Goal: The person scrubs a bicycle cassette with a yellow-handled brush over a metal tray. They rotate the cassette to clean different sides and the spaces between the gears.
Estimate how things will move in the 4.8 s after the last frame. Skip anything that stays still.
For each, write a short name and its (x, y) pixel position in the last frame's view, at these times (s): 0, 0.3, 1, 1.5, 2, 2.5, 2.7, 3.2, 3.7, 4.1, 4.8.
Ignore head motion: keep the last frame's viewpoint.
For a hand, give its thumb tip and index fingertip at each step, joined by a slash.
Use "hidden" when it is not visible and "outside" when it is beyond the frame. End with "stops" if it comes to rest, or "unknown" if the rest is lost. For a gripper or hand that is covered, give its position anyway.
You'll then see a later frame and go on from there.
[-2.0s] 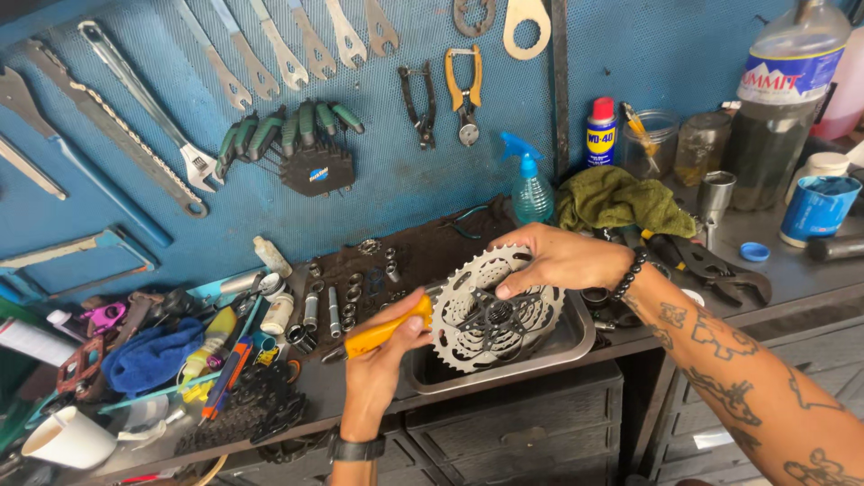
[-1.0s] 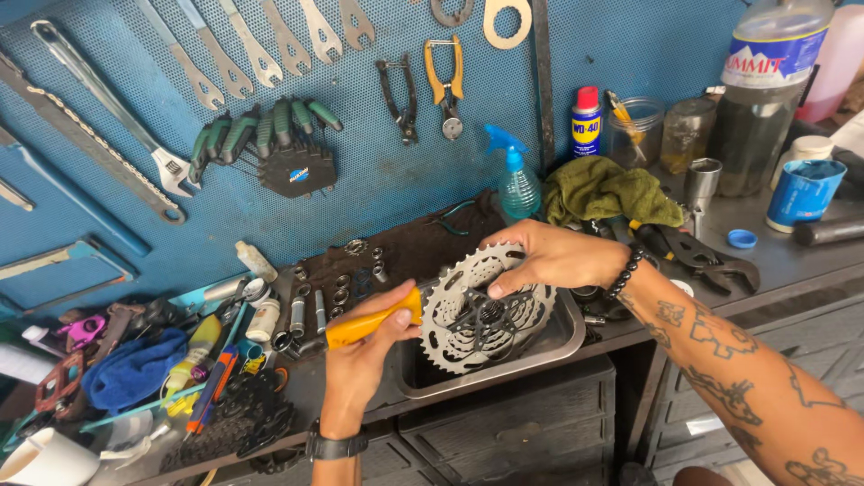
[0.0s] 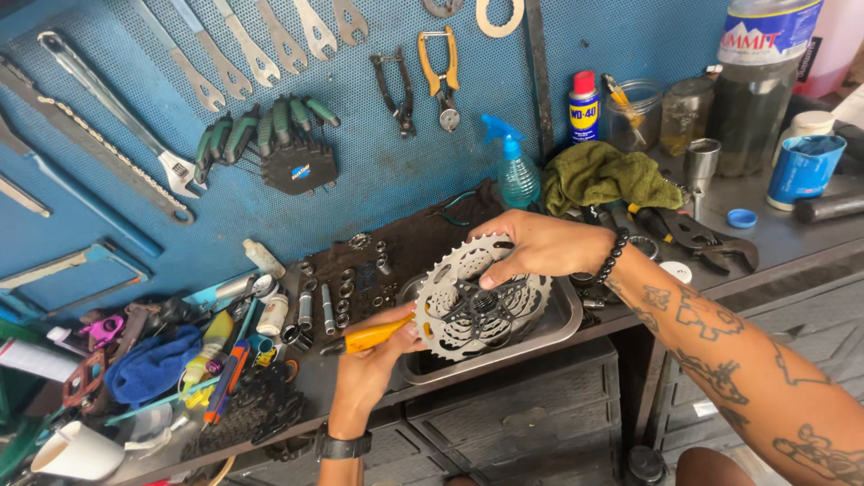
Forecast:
yellow-handled brush: (379, 333) (374, 326) (375, 327) (376, 335) (376, 333) (377, 361) (375, 362) (379, 358) (387, 356) stops
left hand: (409, 321)/(410, 299) (403, 318)/(403, 291) (405, 320)/(406, 297) (412, 325)/(413, 302) (415, 323)/(417, 302) (414, 344)/(415, 324) (417, 339)/(416, 312) (420, 343)/(423, 304) stops

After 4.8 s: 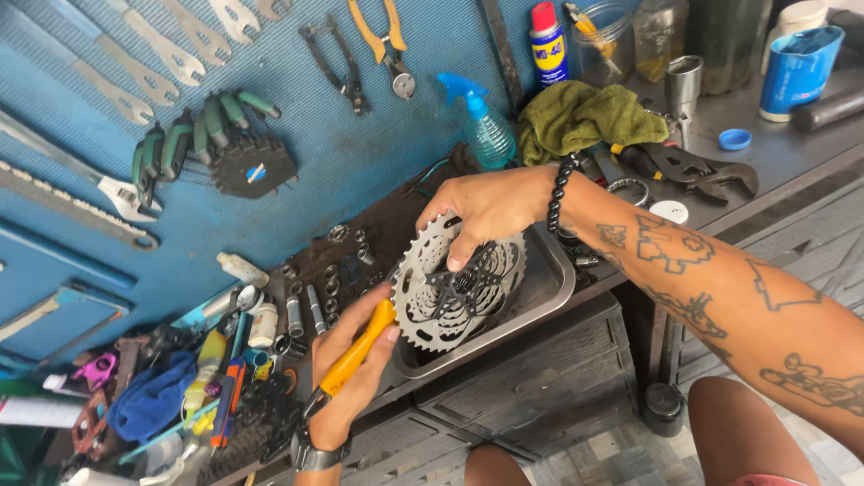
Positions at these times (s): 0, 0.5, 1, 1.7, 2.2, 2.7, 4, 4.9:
yellow-handled brush: (358, 350) (356, 347) (349, 343) (342, 341) (339, 332) (345, 326) (345, 354) (344, 335)
left hand: (396, 334)/(384, 297) (396, 332)/(388, 294) (387, 328)/(378, 288) (381, 326)/(379, 287) (377, 323)/(375, 282) (387, 317)/(384, 275) (390, 339)/(386, 304) (388, 330)/(383, 290)
right hand: (455, 274)/(431, 265) (456, 274)/(431, 264) (456, 276)/(426, 254) (454, 279)/(417, 244) stops

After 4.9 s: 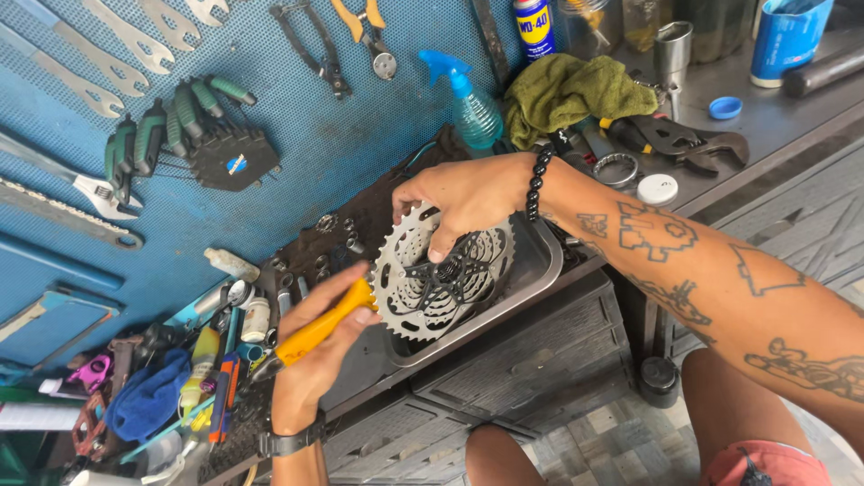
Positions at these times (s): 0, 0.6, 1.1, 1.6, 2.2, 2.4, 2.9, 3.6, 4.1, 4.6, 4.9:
silver bicycle cassette: (443, 271) (434, 272) (421, 267) (428, 261) (420, 263) (418, 261) (423, 265) (420, 267) stops
yellow-handled brush: (325, 323) (340, 328) (338, 318) (338, 325) (349, 324) (343, 326) (329, 321) (320, 295) (317, 295) (324, 297) (322, 300)
left hand: (370, 316)/(364, 276) (373, 317)/(364, 280) (372, 305)/(356, 268) (369, 311)/(360, 278) (379, 316)/(374, 287) (376, 313)/(370, 283) (364, 308)/(359, 278) (352, 294)/(353, 260) (350, 295)/(351, 262) stops
right hand: (439, 262)/(403, 229) (429, 261)/(397, 230) (412, 264)/(408, 247) (422, 258)/(416, 240) (414, 260)/(415, 247) (413, 259)/(412, 245) (428, 252)/(413, 234) (424, 255)/(414, 244) (428, 255)/(420, 247) stops

